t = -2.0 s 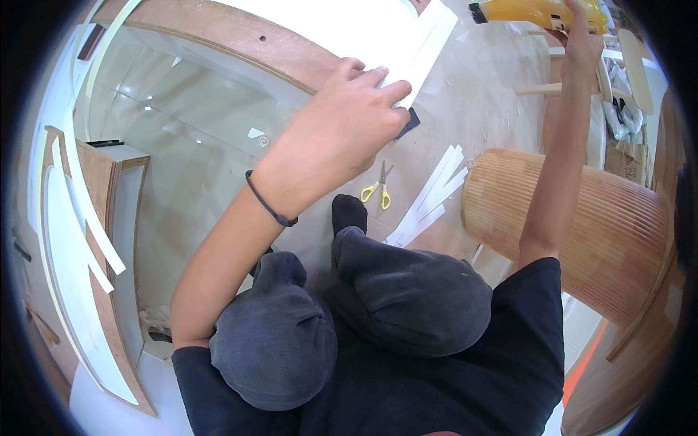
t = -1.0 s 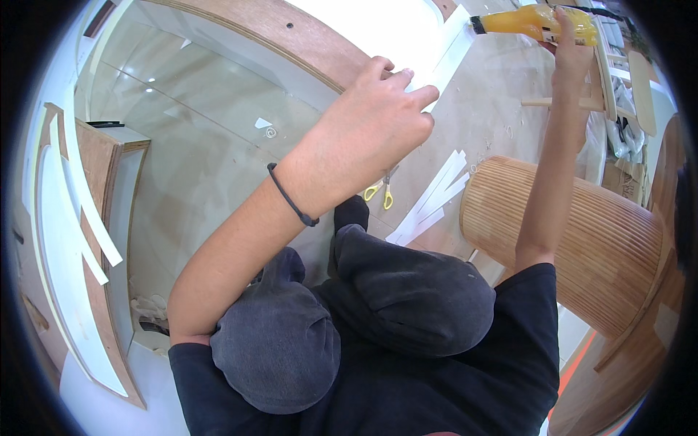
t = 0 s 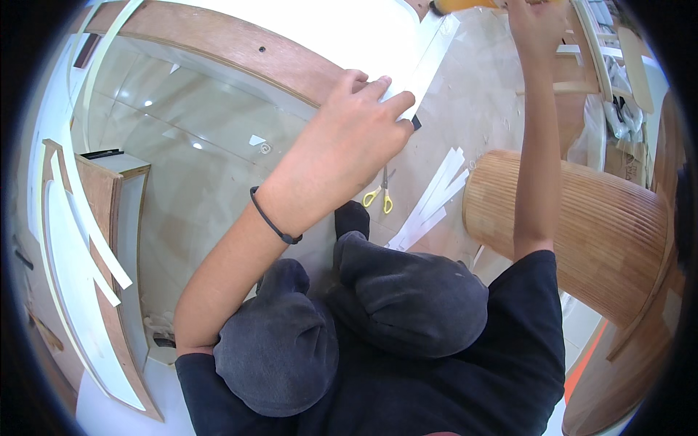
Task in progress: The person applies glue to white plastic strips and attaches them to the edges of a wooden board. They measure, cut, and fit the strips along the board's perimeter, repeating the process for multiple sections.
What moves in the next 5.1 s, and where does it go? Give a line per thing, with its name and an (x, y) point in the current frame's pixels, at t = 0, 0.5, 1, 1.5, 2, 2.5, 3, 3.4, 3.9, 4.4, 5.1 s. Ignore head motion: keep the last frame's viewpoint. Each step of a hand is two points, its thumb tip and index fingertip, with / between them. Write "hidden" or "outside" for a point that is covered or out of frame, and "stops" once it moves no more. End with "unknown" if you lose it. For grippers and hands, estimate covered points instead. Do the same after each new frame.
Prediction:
plastic bottle of yellow glue: (499, 3) (508, 4) (516, 9) (521, 3) outside outside outside (507, 2) (500, 3) (515, 40) (515, 11)
right hand: outside outside outside/(550, 0) outside outside outside outside outside outside (516, 18)/(545, 14) outside

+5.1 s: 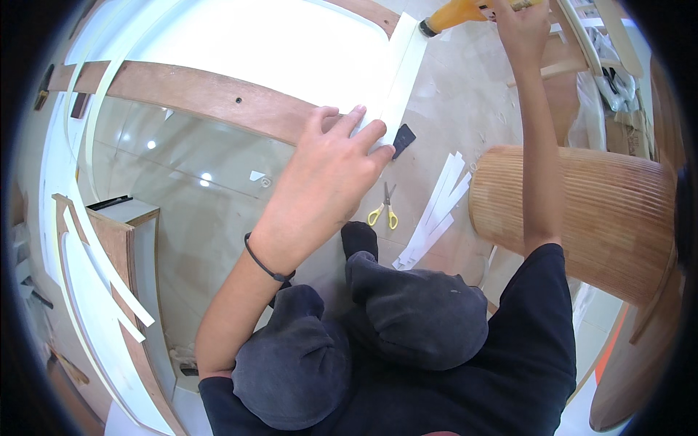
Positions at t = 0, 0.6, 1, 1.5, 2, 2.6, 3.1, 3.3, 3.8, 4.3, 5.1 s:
plastic bottle of yellow glue: (482, 5) (465, 4) (464, 5) outside (470, 18) outside outside outside (488, 3) (483, 71) (462, 64)
left hand: (357, 167)/(379, 151) (358, 165)/(382, 151) (364, 166)/(379, 154) (363, 163)/(383, 150) (366, 163)/(386, 147) (368, 166)/(377, 156) (366, 164)/(377, 153) (366, 163)/(379, 152) (365, 164)/(381, 150) (366, 173)/(370, 164) (371, 189)/(365, 177)
right hand: outside outside outside outside outside outside outside outside outside (470, 67)/(494, 45) (459, 49)/(478, 29)

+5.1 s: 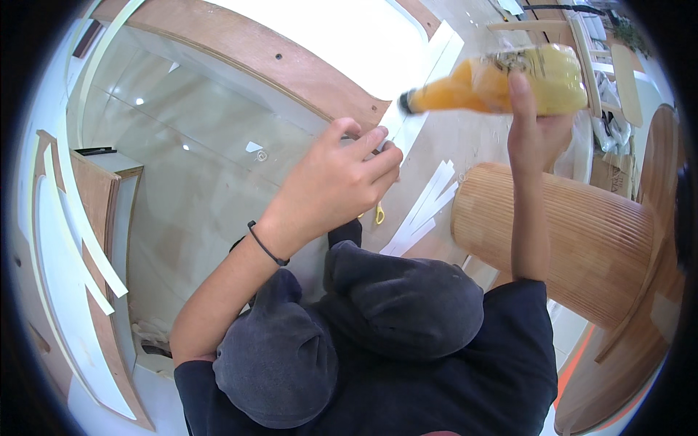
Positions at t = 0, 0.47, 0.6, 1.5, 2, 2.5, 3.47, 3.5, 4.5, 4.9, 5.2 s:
plastic bottle of yellow glue: (504, 83) (507, 40) (510, 40) (505, 50) (492, 99) (496, 105) (502, 162) (508, 155) (513, 95) (520, 97) (518, 97)
left hand: (388, 178)/(383, 165) (398, 193)/(387, 166) (397, 192)/(385, 168) (386, 188)/(384, 168) (367, 191)/(390, 158) (372, 207)/(376, 194) (352, 190)/(381, 157) (353, 188)/(380, 155) stops
right hand: (508, 70)/(524, 57) (529, 23)/(534, 20) (530, 23)/(533, 20) (514, 39)/(530, 29) (488, 87)/(514, 68) (484, 108)/(511, 85) (490, 185)/(541, 123) (490, 174)/(543, 117) (505, 97)/(532, 73) (516, 96)/(541, 78) (522, 83)/(536, 75)

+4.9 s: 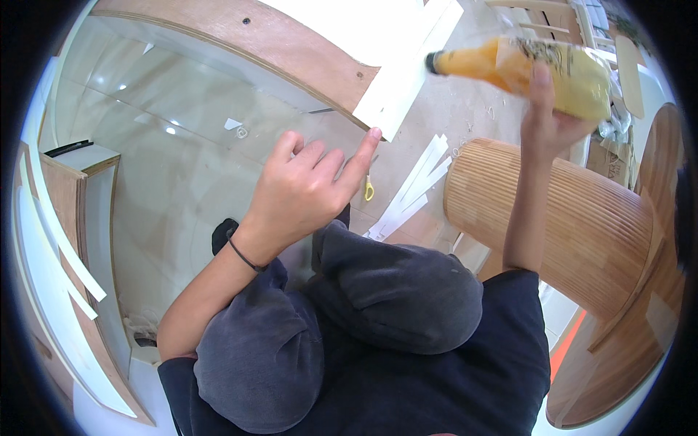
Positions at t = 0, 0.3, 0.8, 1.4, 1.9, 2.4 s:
plastic bottle of yellow glue: (529, 71) (527, 71) (521, 54) (515, 68) (513, 63) (501, 88)
right hand: (524, 70)/(553, 53) (532, 56)/(547, 50) (530, 35)/(547, 27) (517, 60)/(534, 46) (508, 51)/(528, 38) (496, 76)/(531, 41)

